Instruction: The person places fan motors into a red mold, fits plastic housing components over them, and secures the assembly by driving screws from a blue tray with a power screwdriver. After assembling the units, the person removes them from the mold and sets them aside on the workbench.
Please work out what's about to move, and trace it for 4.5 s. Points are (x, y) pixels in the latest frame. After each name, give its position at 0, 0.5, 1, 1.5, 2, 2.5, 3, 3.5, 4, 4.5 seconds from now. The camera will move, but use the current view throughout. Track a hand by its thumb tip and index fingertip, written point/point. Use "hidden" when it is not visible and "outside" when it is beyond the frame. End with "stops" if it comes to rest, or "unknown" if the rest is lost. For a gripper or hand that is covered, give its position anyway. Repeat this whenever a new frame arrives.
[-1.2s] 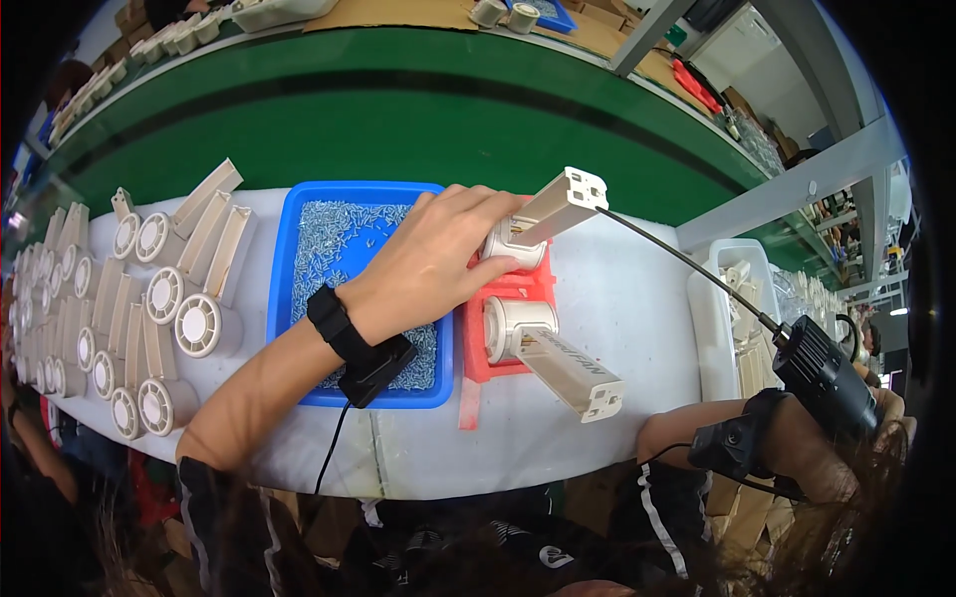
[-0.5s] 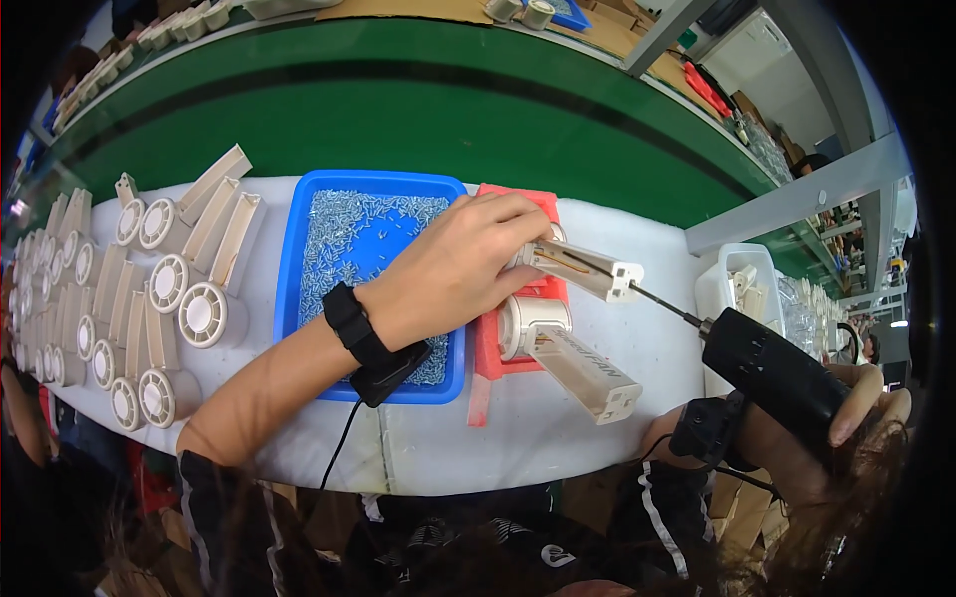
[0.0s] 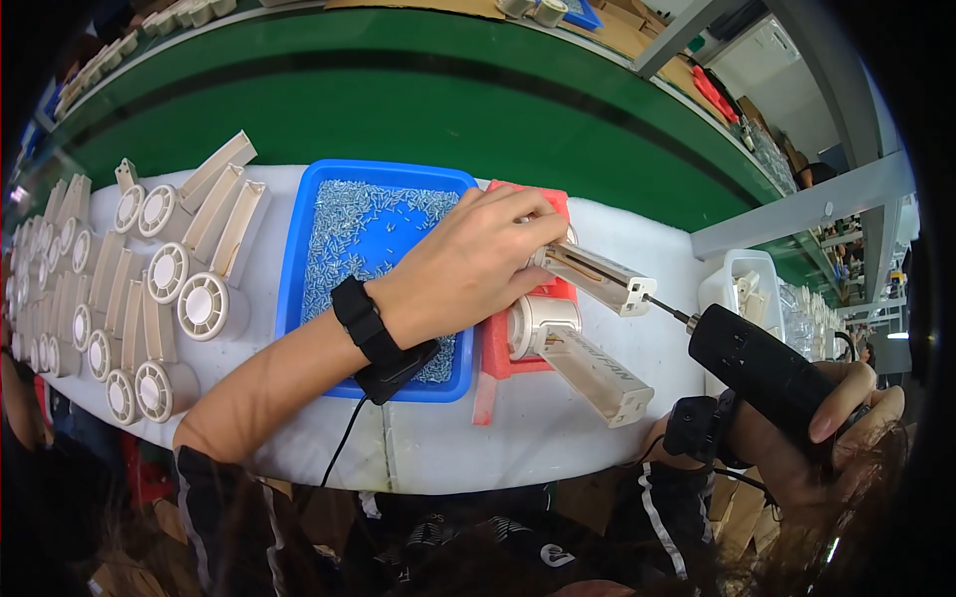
black power screwdriver: (754, 363) (755, 362) (751, 364) (740, 358) (728, 357) (760, 371) (750, 351) (740, 348) (742, 353) (753, 352)
right hand: (855, 475)/(843, 461) (863, 456)/(849, 453) (860, 462)/(841, 460) (858, 471)/(826, 474) (850, 476)/(818, 488) (853, 493)/(848, 486) (855, 472)/(850, 461) (854, 469)/(839, 472) (852, 452)/(854, 459) (860, 453)/(883, 433)

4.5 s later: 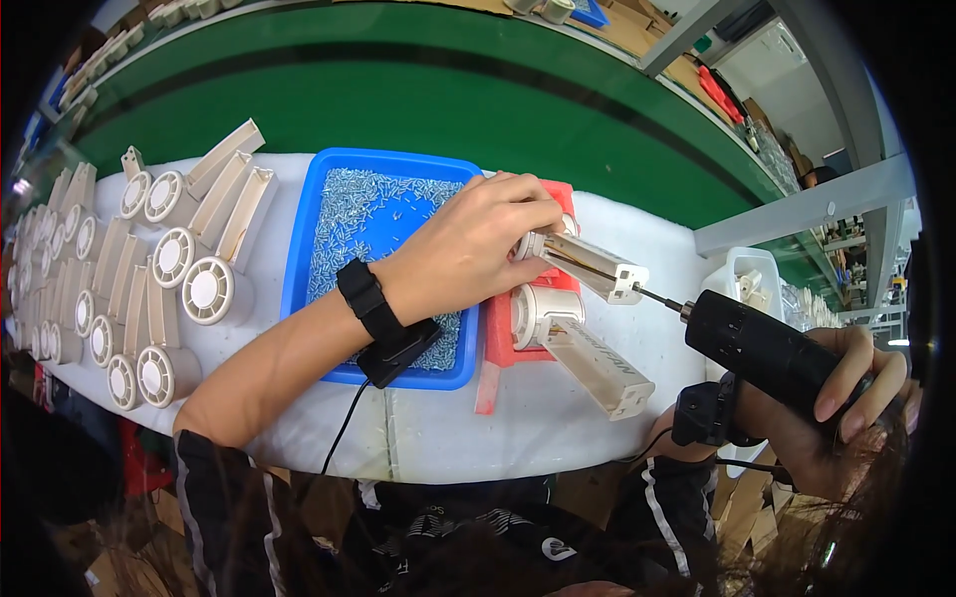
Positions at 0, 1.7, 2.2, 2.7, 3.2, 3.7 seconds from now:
black power screwdriver: (754, 346) hidden (655, 193) (652, 184) (614, 188) hidden
cream plastic fan housing with handle: (577, 260) (569, 246) (517, 241) (517, 232) (580, 231) (572, 232)
left hand: (536, 264)/(550, 235) (536, 258)/(550, 226) (502, 264)/(526, 229) (481, 315)/(534, 211) (557, 299)/(580, 220) (545, 306)/(570, 232)

